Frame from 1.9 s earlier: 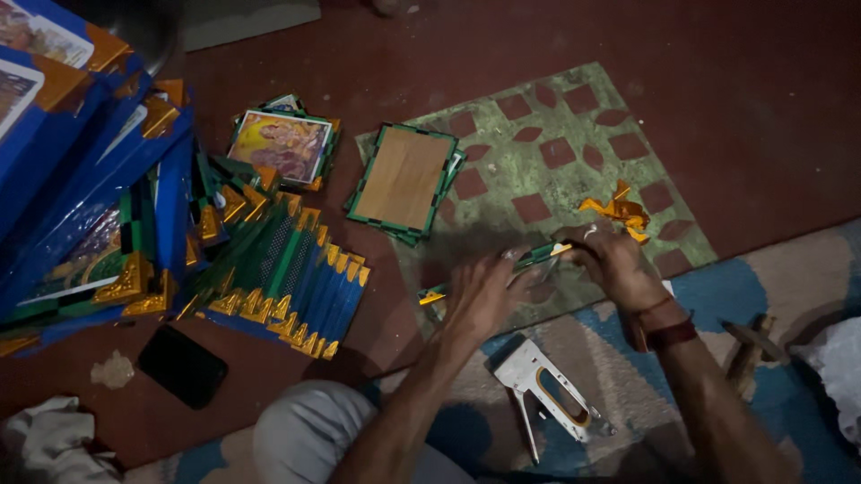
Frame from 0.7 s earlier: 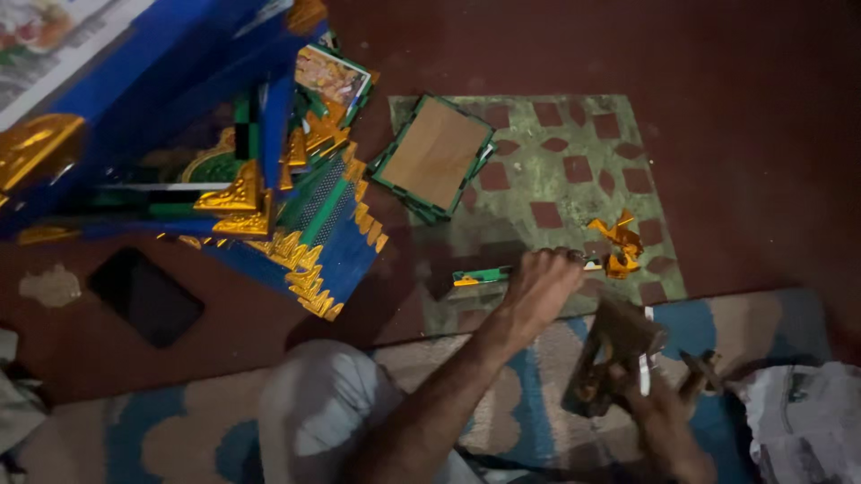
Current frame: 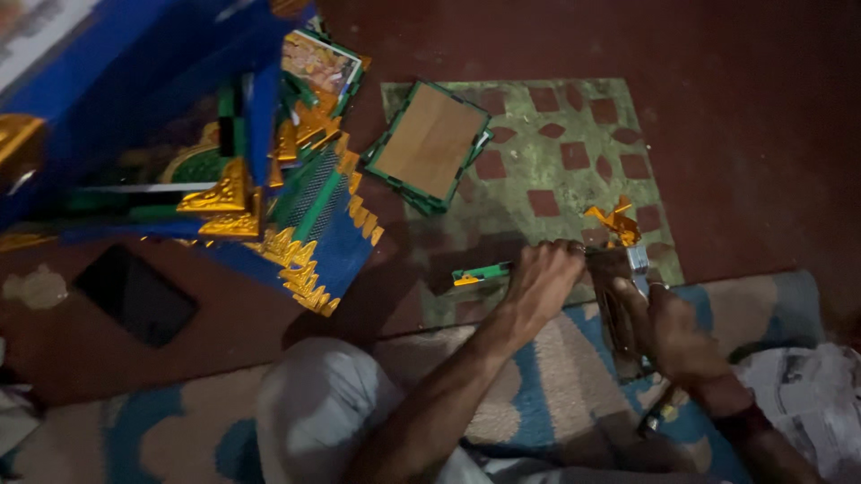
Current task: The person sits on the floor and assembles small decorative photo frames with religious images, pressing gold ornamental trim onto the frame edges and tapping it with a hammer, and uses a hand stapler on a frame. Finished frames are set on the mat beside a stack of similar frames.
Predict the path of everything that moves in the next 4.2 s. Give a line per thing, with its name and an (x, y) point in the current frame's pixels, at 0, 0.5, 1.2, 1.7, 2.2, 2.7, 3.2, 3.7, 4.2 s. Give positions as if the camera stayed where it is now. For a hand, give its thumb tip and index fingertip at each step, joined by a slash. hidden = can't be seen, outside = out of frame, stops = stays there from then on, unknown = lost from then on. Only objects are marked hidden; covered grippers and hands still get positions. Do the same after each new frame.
small green-edged photo frame: (519, 272) (522, 269) (512, 264) (562, 228) (559, 240) (569, 240) (573, 244) stops
silver staple gun: (624, 309) (619, 322) (561, 388) (557, 385) (570, 383) (613, 347) (592, 330) stops
gold corner trim piece: (592, 254) (592, 253) (587, 241) (539, 199) (525, 236) (535, 252) hidden hidden hidden
left hand: (566, 265)/(568, 261) (573, 265)/(569, 261) (579, 252)/(568, 239) (540, 215)/(524, 190) (543, 244)/(539, 221) (545, 260)/(547, 237) (545, 271)/(549, 239) (556, 267)/(556, 236) (554, 270)/(555, 237)
right hand: (630, 307)/(621, 273) (624, 318)/(631, 317) (525, 400)/(555, 377) (515, 401)/(554, 369) (572, 375)/(577, 362) (628, 333)/(641, 357) (615, 325)/(584, 287) (602, 304)/(630, 329) (605, 306)/(623, 303)

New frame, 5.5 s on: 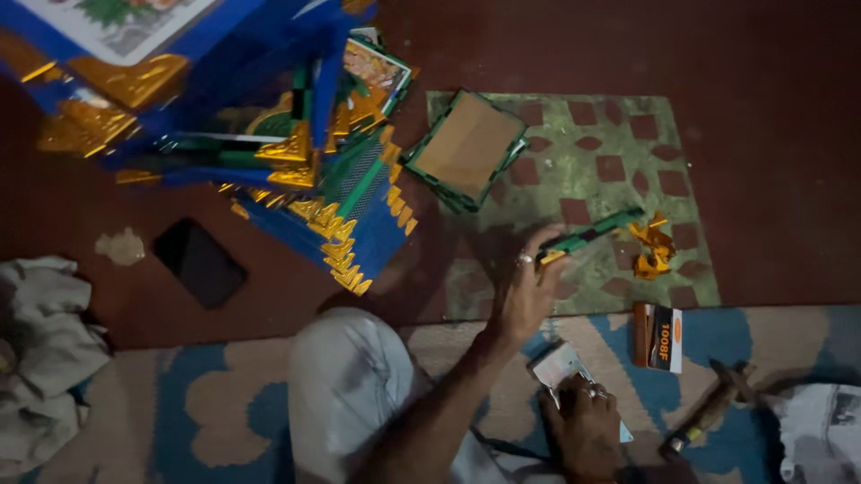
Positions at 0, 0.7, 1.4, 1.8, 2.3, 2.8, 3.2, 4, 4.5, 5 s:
small green-edged photo frame: (589, 242) (593, 261) (607, 260) (607, 260) (604, 258) (609, 254) (606, 252) (607, 246) (545, 239) (539, 259)
wooden-handled hammer: (716, 403) (722, 401) (600, 275) (606, 274) (597, 275) (699, 340) (590, 277) (707, 325) (704, 391) (697, 400)
gold corner trim piece: (552, 257) (553, 274) (564, 277) (569, 274) (560, 274) (566, 265) (567, 262) (569, 257) (532, 254) (492, 250)
left hand: (564, 260)/(557, 235) (564, 280)/(565, 255) (584, 281)/(584, 264) (585, 276)/(584, 262) (574, 275)/(569, 258) (579, 272)/(573, 250) (569, 273)/(574, 257) (572, 272)/(562, 248) (510, 258)/(499, 249) (518, 262)/(505, 224)
right hand: (545, 395)/(576, 381) (720, 387)/(706, 410) (622, 311)/(620, 280) (619, 305)/(616, 282) (610, 304)/(607, 275) (689, 362)/(672, 354) (602, 312)/(601, 286) (699, 350)/(679, 344) (705, 382)/(709, 392) (622, 253)/(629, 251)

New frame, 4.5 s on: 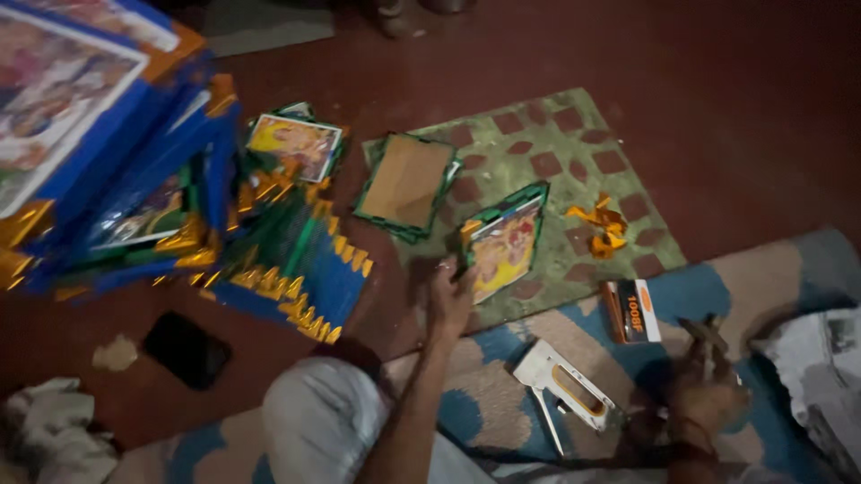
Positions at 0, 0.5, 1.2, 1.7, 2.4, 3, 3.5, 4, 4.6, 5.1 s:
small green-edged photo frame: (504, 245) (489, 266) (496, 267) (503, 270) (510, 268) (507, 270) (517, 273) stops
silver staple gun: (562, 390) (562, 390) (562, 390) (562, 390) (562, 390) (569, 380) (624, 301) (612, 288) (606, 285) (571, 387)
gold corner trim piece: (484, 263) (443, 269) (450, 271) (456, 274) (464, 270) (479, 274) (488, 279) (487, 280) (490, 282) (482, 285)
gold corner trim piece: hidden hidden (576, 228) (548, 248) (560, 254) (567, 239) (578, 244) hidden hidden (568, 243)
left hand: (476, 272)/(466, 266) (469, 274)/(451, 242) (472, 274)/(471, 254) (476, 279)/(477, 259) (552, 266)/(543, 251) (553, 261)/(552, 254) (549, 260)/(552, 261) (549, 262)/(551, 256) (551, 257)/(552, 250) (559, 265)/(549, 258)
right hand: (701, 342)/(712, 351) (582, 238)/(589, 235) (585, 240)/(584, 225) (555, 258)/(554, 236) (569, 266)/(577, 250) (562, 411)/(581, 370) (648, 294)/(662, 328) (627, 274)/(652, 310) (629, 277)/(644, 292) (553, 399)/(576, 379)

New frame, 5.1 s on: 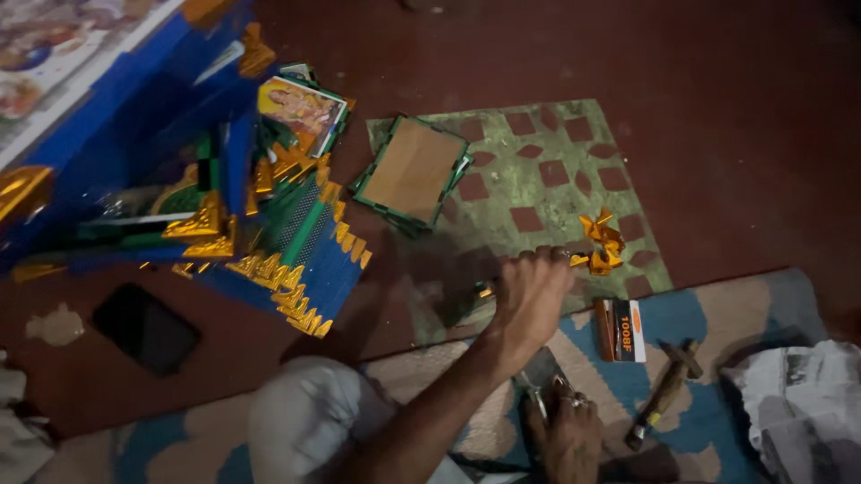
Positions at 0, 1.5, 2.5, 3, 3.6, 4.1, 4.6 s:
small green-edged photo frame: (518, 284) (521, 284) (516, 282) (548, 234) (561, 238) (576, 234) (581, 241)
silver staple gun: (552, 397) (553, 408) (553, 408) (553, 408) (575, 393) (573, 314) (571, 308)
wooden-handled hammer: (669, 386) (652, 268) (681, 326) (659, 381) stops
gold corner trim piece: (579, 259) hidden (574, 259) (508, 232) (525, 258) hidden hidden
left hand: (566, 280)/(556, 272) (560, 285)/(561, 278) (566, 270)/(555, 259) (506, 247)/(494, 228) (527, 265)/(520, 246) (534, 273)/(534, 249) (536, 278)/(538, 253)
right hand: (531, 407)/(555, 388) (649, 301)/(640, 298) (679, 346)/(661, 346) (598, 386)/(604, 378) (595, 388)/(589, 383) (583, 307)/(613, 328) (572, 297)/(599, 310)

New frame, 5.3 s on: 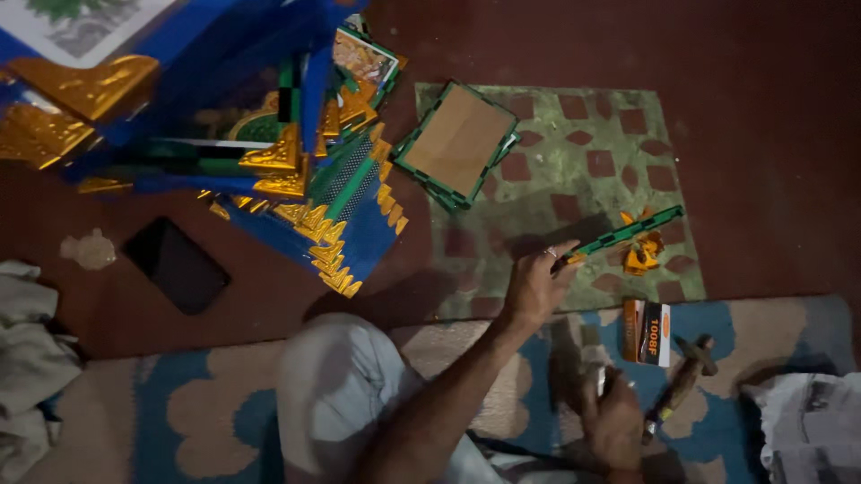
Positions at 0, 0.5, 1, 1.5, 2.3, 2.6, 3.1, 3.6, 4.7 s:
small green-edged photo frame: (622, 237) (619, 243) (622, 243) (624, 243) (623, 245) (596, 250) (534, 264) (559, 263) (547, 274)
silver staple gun: (581, 370) (572, 399) stops
wooden-handled hammer: (683, 380) (686, 378) (652, 300) (620, 270) (620, 273) (720, 340) (707, 380) stops
gold corner trim piece: (576, 258) (574, 261) (578, 263) (581, 265) (577, 268) (544, 255) (470, 258) hidden hidden
left hand: (577, 266)/(574, 240) (575, 272)/(571, 244) (581, 270)/(575, 244) (581, 274)/(574, 250) (575, 271)/(566, 249) (550, 263)/(545, 241) (474, 270)/(478, 245) (519, 275)/(519, 254) (506, 281)/(511, 261)
right hand: (585, 372)/(603, 384) (671, 390)/(688, 391) (659, 342)/(634, 345) (627, 311)/(623, 326) (627, 310)/(619, 326) (708, 361)/(700, 363) (662, 341)/(666, 335) (627, 232)/(634, 227) (618, 305)/(619, 290)

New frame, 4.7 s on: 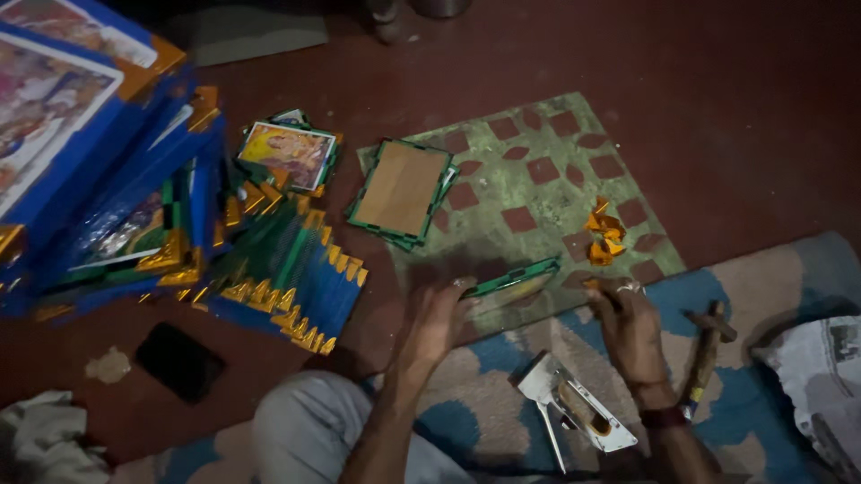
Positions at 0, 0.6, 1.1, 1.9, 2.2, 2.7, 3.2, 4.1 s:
small green-edged photo frame: (509, 286) (517, 293) (514, 295) (504, 306) stops
silver staple gun: (573, 406) (573, 406) (573, 406) (573, 406) (576, 400) (614, 319) (586, 309) (628, 350)
gold corner trim piece: hidden hidden hidden (448, 321) (456, 326) (458, 339) stops
gold corner trim piece: (592, 284) (567, 276) (555, 276) (570, 282) (572, 275) (560, 268) stops
left hand: (473, 304)/(471, 283) (468, 302)/(480, 288) (488, 313)/(487, 286) (559, 300)/(551, 284) (561, 293)/(552, 281) (545, 282)/(544, 277) (545, 289)/(548, 277) (555, 282)/(547, 278)
right hand: (592, 298)/(590, 283) (589, 290)/(568, 260) (558, 283)/(551, 261) (577, 381)/(590, 367) (566, 436)/(586, 392) (635, 322)/(665, 350) (593, 301)/(622, 337) (622, 356)/(647, 367)

